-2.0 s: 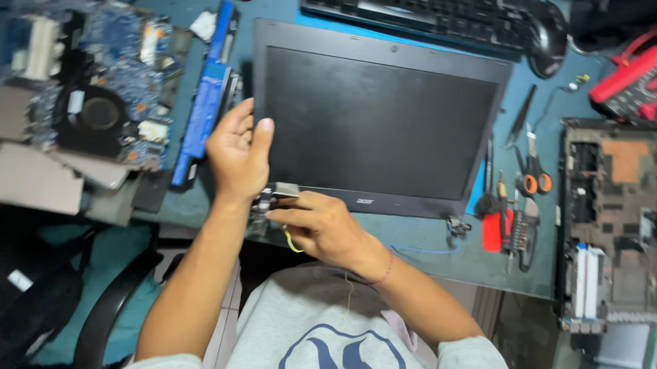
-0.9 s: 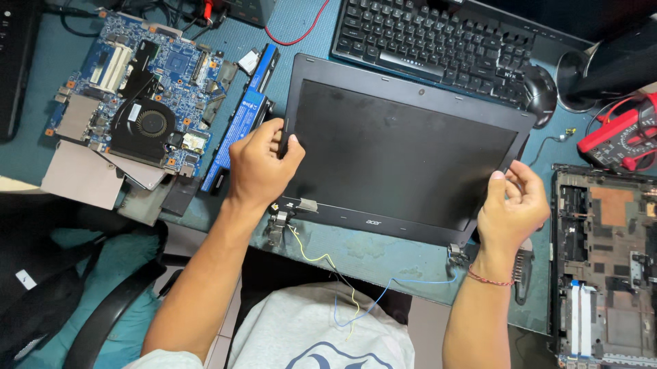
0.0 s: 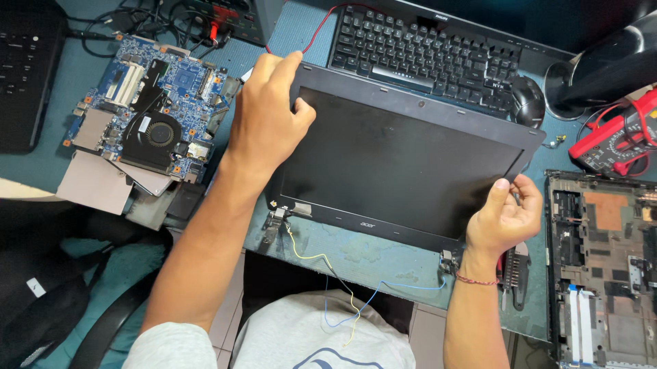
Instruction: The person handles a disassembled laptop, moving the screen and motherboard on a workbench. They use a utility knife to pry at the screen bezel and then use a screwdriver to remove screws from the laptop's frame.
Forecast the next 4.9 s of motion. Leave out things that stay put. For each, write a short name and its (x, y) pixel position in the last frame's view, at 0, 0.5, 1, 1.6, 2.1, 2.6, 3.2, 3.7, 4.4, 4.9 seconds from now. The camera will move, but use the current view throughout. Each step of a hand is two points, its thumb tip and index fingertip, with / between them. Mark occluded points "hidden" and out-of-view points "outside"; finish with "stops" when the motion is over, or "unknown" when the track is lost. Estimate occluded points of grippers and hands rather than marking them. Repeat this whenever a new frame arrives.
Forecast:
Acer laptop screen assembly: (398, 162) (421, 149) (414, 157) (414, 182) (408, 145) (373, 187) (368, 197) stops
black-handled pry knife: (520, 275) (520, 275) (520, 275) (520, 275) (520, 275) (520, 275) (520, 275) (520, 275) (499, 272) (481, 269)
left hand: (296, 103)/(298, 56) (283, 78)/(281, 49) (337, 111)/(305, 60) (323, 129)/(293, 113) (285, 116)/(289, 115) (284, 157)/(277, 144) (299, 183)/(258, 194) (438, 280)/(446, 252) (482, 305)/(479, 291) (447, 274)/(452, 269)
right hand: (505, 183)/(517, 177) (541, 198)/(582, 190) (528, 202)/(563, 193) (567, 237)/(540, 245) (537, 180)/(526, 180) (469, 207)/(464, 190) (457, 216)/(474, 202) (533, 269)/(539, 258) (522, 278)/(531, 267) (473, 262)/(474, 257)

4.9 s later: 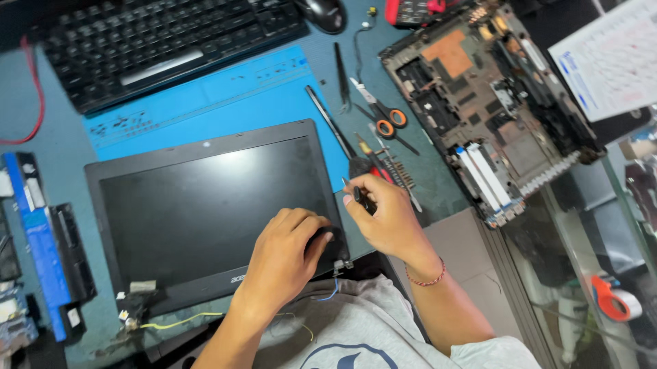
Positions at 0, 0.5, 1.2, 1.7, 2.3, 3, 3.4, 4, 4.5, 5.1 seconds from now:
black-handled pry knife: (361, 198) (341, 193) (359, 221) (357, 226) (374, 232) (374, 229) (367, 221) stops
left hand: (327, 233)/(328, 225) (279, 275)/(274, 254) (285, 274)/(279, 254) (283, 277)/(279, 255) (318, 273)/(344, 233) (318, 261)/(345, 227) (324, 248)/(338, 223) (329, 246)/(336, 235) (336, 244)/(341, 236) (337, 246)/(346, 228)
right hand: (347, 201)/(346, 194) (320, 209)/(336, 206) (341, 239)/(345, 235) (337, 232)/(349, 252) (347, 251)/(344, 247) (350, 245)/(345, 243) (349, 237)/(344, 231) (351, 234)/(346, 229) (351, 234)/(347, 228) (352, 237)/(349, 234)

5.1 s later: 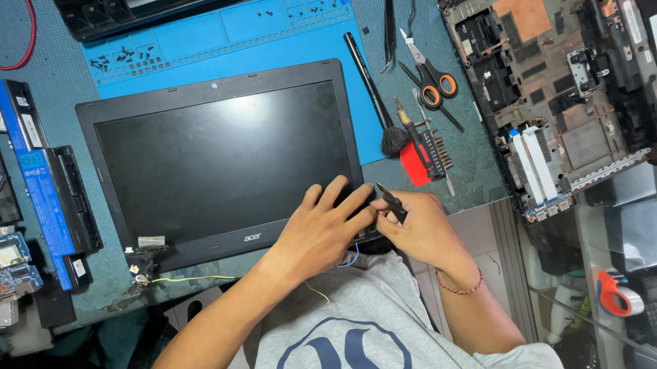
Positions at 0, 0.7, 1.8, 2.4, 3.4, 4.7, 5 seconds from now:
black-handled pry knife: (394, 204) (391, 180) (393, 188) stops
cream wooden drawer: hidden hidden hidden hidden hidden (498, 219) (521, 239)
left hand: (361, 225)/(374, 207) (362, 228)/(372, 210) (347, 234)/(364, 216) (348, 233)/(361, 218) (348, 237)/(362, 218) (359, 232)/(367, 221) (360, 233)/(366, 222)
right hand: (378, 217)/(374, 213) (385, 185)/(392, 162) (393, 198)/(402, 189) (401, 84)/(402, 86) (445, 205)/(438, 212) (464, 225)/(458, 215) (471, 252)/(464, 234)

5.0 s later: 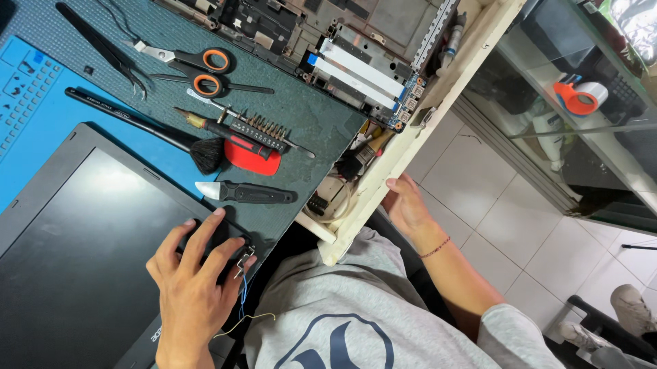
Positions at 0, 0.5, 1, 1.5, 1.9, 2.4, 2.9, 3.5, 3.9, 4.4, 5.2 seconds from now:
cream wooden drawer: (416, 138) (419, 138) (419, 138) (439, 142) (436, 139) (436, 139) (436, 139) (436, 139) (444, 143) (467, 167) (466, 167)
small wooden-handled paintbrush: (359, 158) (359, 158) (359, 158) (370, 181) (417, 134) (395, 147) (388, 181) stops
right hand: (384, 181)/(374, 165) (405, 164)/(418, 154) (378, 171)/(386, 184) (376, 184)/(370, 167) (419, 142)/(417, 123) (400, 146)/(396, 138) (441, 132)/(433, 129) (374, 181)/(369, 161) (379, 191)/(373, 166) (390, 212)/(383, 197) (401, 213)/(389, 198)

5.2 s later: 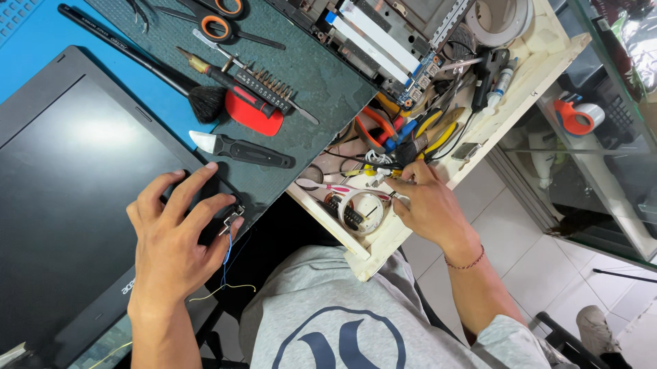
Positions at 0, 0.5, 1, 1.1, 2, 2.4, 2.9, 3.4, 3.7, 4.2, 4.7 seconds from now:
cream wooden drawer: (470, 159) (470, 159) (456, 151) (445, 132) (423, 96) stops
laptop bottom chassis with ribbon cables: (385, 15) (385, 15) (385, 15) (385, 15) outside outside outside outside outside outside outside
left hand: (235, 215)/(229, 202) (233, 223)/(228, 205) (232, 219)/(227, 203) (234, 219)/(227, 203) (232, 219)/(228, 204) (235, 220)/(230, 202) (235, 224)/(231, 203) (209, 232)/(230, 208) (204, 217)/(236, 201) (195, 205)/(213, 197) (368, 117)/(352, 102)
right hand: (397, 200)/(387, 184) (452, 164)/(467, 162) (436, 165)/(445, 172) (421, 156)/(431, 156) (433, 55)/(434, 65) (431, 56)/(426, 62) (427, 61)/(421, 75) outside outside/(476, 5) (497, 15)/(478, 20) (419, 89)/(424, 85)

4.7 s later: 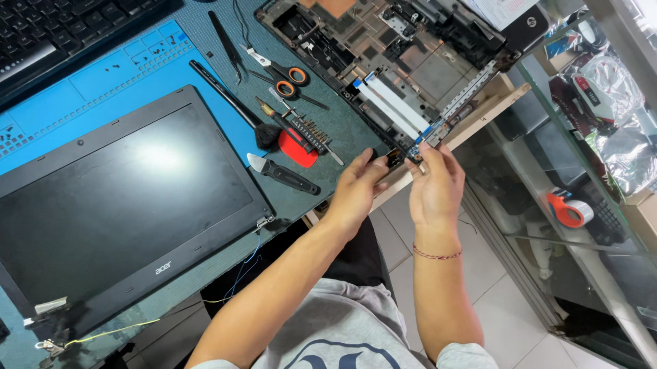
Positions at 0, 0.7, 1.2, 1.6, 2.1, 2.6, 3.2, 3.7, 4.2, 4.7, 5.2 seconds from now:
laptop bottom chassis with ribbon cables: (390, 41) (389, 45) (407, 28) (396, 39) (377, 59) (370, 59) (374, 55) stops
silver metal tweezers: hidden hidden hidden hidden hidden (350, 252) (341, 230) (315, 234) (296, 169) (279, 165) (277, 163)
left hand: (382, 163)/(370, 154) (387, 129)/(380, 120) (394, 104)/(395, 99) (393, 113)/(394, 109) (382, 133)/(376, 133) (375, 150)/(373, 128) (310, 325)/(333, 294) (235, 207)/(236, 206) (230, 196)/(225, 167) (247, 209)/(245, 200) (243, 211)/(246, 206)
right hand: (423, 150)/(427, 148) (426, 144)/(427, 148) (425, 129)/(410, 133) (384, 132)/(386, 128) (386, 178)/(385, 172) (346, 237)/(347, 223) (340, 238)/(338, 232) (306, 234)/(304, 231) (288, 179)/(281, 170) (269, 180)/(274, 171) (262, 182)/(270, 175)

